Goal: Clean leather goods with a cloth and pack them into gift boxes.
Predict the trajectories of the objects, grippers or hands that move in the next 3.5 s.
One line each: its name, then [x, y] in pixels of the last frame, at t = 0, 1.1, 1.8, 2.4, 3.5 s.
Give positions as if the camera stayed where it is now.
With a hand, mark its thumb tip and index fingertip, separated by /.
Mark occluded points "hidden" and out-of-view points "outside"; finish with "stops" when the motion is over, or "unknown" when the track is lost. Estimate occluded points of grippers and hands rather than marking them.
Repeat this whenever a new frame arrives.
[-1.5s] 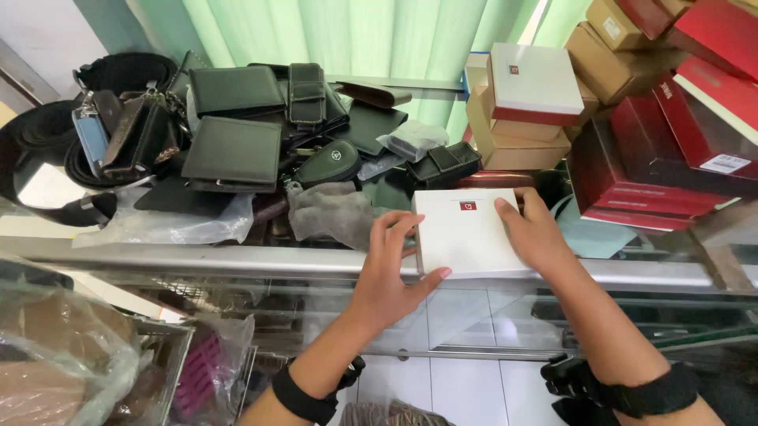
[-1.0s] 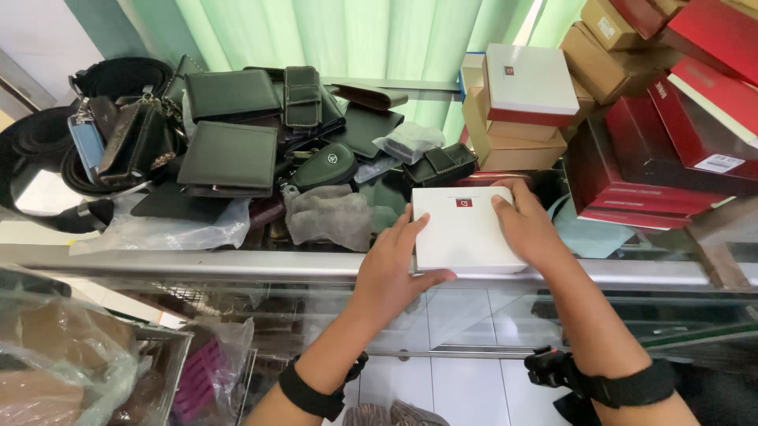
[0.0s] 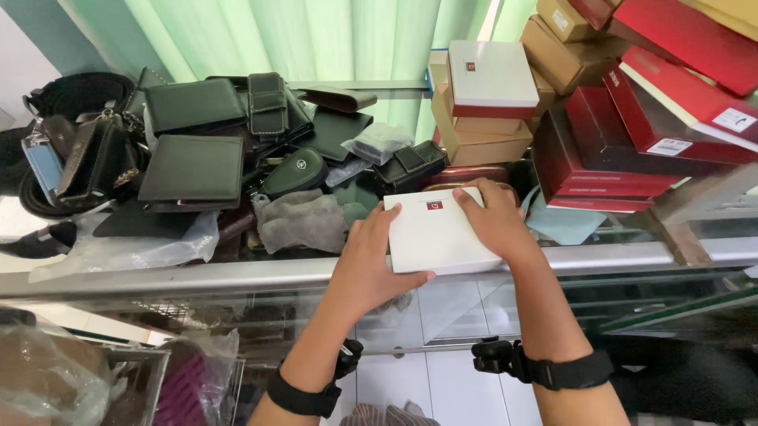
all-white gift box with red logo: [442, 231] [435, 230] [435, 234] [452, 223] [426, 234]
left hand: [429, 280]/[396, 205] [457, 285]/[463, 207] [446, 285]/[470, 212] [419, 229]/[371, 185] [395, 220]/[397, 215]
right hand: [458, 195]/[464, 190] [457, 196]/[463, 191] [497, 196]/[469, 205] [488, 191]/[473, 187] [452, 203]/[449, 183]

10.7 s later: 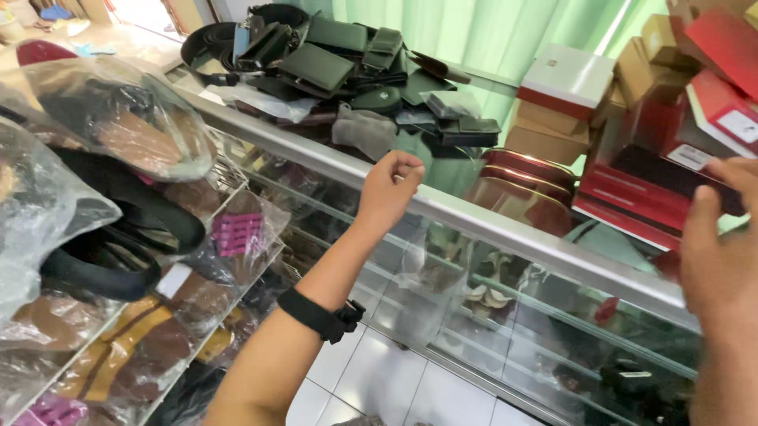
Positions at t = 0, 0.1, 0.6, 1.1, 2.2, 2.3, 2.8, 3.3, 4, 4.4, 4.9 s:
white gift box lid with red logo: [568, 77] [568, 77] [568, 77] [568, 77] [426, 184] [417, 199] [396, 208] [397, 207] [386, 221] [386, 223] [438, 182]
red gift box base with white lining: [555, 103] [555, 103] [555, 103] [555, 103] [391, 203] [387, 220] [370, 234] [372, 233] [341, 220] [344, 238] [375, 216]
grey cleaning cloth: [364, 130] [364, 130] [364, 130] [288, 121] [283, 140] stops
left hand: [424, 170]/[421, 166] [398, 168]/[394, 163] [336, 181]/[339, 156] [305, 162]/[305, 158] [349, 204]/[334, 161] [360, 218]/[338, 161] [368, 237]/[350, 188] [369, 232]/[350, 190] [371, 270]/[351, 169] [366, 273]/[353, 180] [363, 252]/[342, 170]
right hand: [694, 204]/[700, 183] [629, 196]/[634, 177] [434, 187]/[446, 159] [506, 147]/[560, 124] [428, 232]/[443, 176] [424, 253]/[429, 194] [396, 263]/[406, 194] [399, 250]/[397, 195] [380, 277]/[363, 185] [376, 267]/[353, 192] [428, 183]/[436, 130]

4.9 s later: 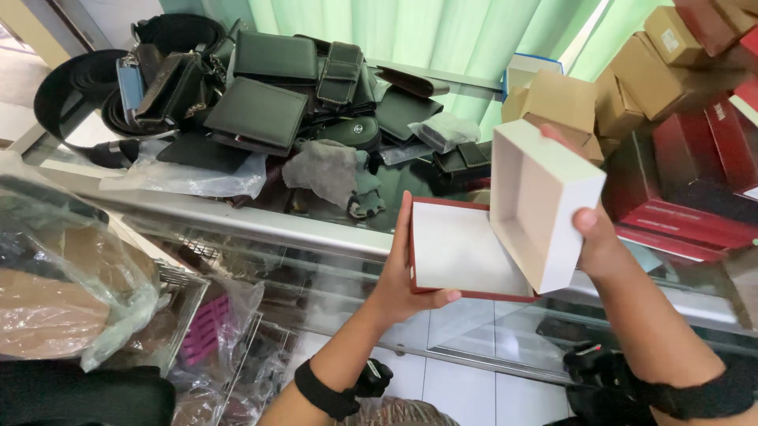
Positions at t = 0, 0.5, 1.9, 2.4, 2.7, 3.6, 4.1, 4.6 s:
white gift box lid with red logo: [542, 204] [594, 212] hidden [455, 223] [438, 220] [455, 215] stops
red gift box base with white lining: [465, 250] [421, 233] [433, 225] [572, 253] [571, 246] [544, 219] stops
left hand: [459, 294]/[407, 195] [418, 283]/[357, 188] [383, 248]/[378, 170] [460, 281]/[440, 197] [421, 256]/[412, 243] [426, 272]/[405, 212] [389, 268]/[368, 219] [380, 271]/[361, 222]
right hand: [563, 220]/[531, 141] [679, 220]/[623, 176] [490, 278]/[515, 216] [604, 320]/[609, 302] [573, 299]/[575, 281] [562, 266]/[570, 229] [496, 169]/[499, 158] [465, 162]/[502, 155]

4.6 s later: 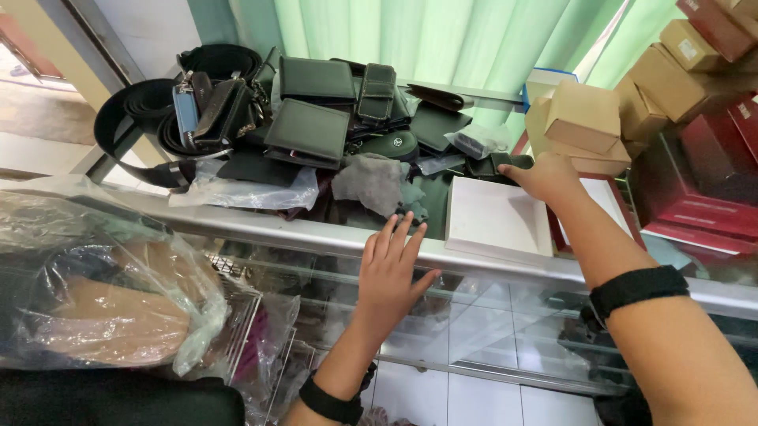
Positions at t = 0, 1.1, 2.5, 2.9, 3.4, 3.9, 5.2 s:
grey cleaning cloth: [373, 183] [371, 183] [494, 252] [487, 238] [494, 214] [470, 256] [512, 229]
black stitched leather case: [502, 166] [364, 267] [477, 245] [473, 251] [480, 262] [460, 228] [483, 267]
left hand: [440, 272]/[422, 225] [371, 278]/[373, 254] [463, 244]/[468, 212] [466, 246]/[467, 213] [469, 249]/[469, 219] [444, 229]/[448, 202] [485, 263]/[471, 233]
right hand: [503, 168]/[536, 159] [389, 202]/[390, 177] [504, 302]/[493, 267] [495, 286]/[491, 251] [501, 249]/[500, 213] [485, 319]/[472, 286] [524, 255]/[532, 222]

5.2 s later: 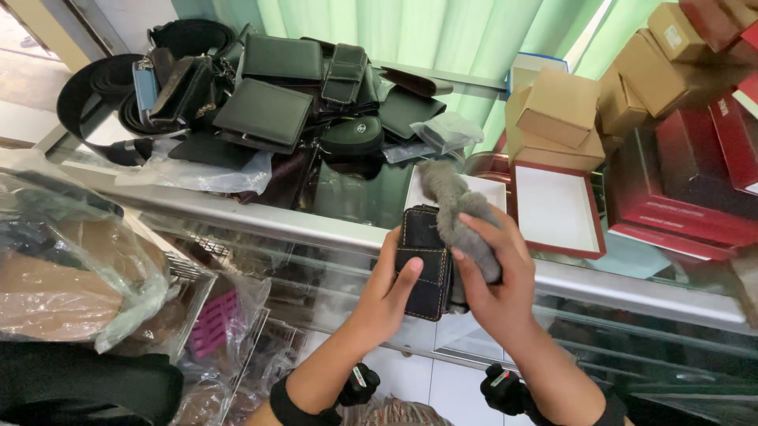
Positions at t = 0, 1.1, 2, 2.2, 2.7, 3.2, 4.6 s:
grey cleaning cloth: [462, 225] [439, 235] [421, 275] [434, 271] [431, 262] [463, 232] [440, 271]
black stitched leather case: [423, 263] [404, 249] [382, 242] [401, 251] [395, 239] [427, 280] [404, 228]
left hand: [417, 260]/[416, 227] [401, 250]/[399, 215] [379, 250]/[382, 216] [391, 258]/[392, 221] [391, 247]/[393, 213] [426, 285]/[432, 245] [403, 238]/[379, 188]
right hand: [457, 253]/[464, 220] [440, 286]/[439, 258] [421, 321]/[417, 288] [431, 306]/[429, 275] [423, 306]/[419, 277] [456, 263]/[462, 233] [436, 309]/[432, 283]

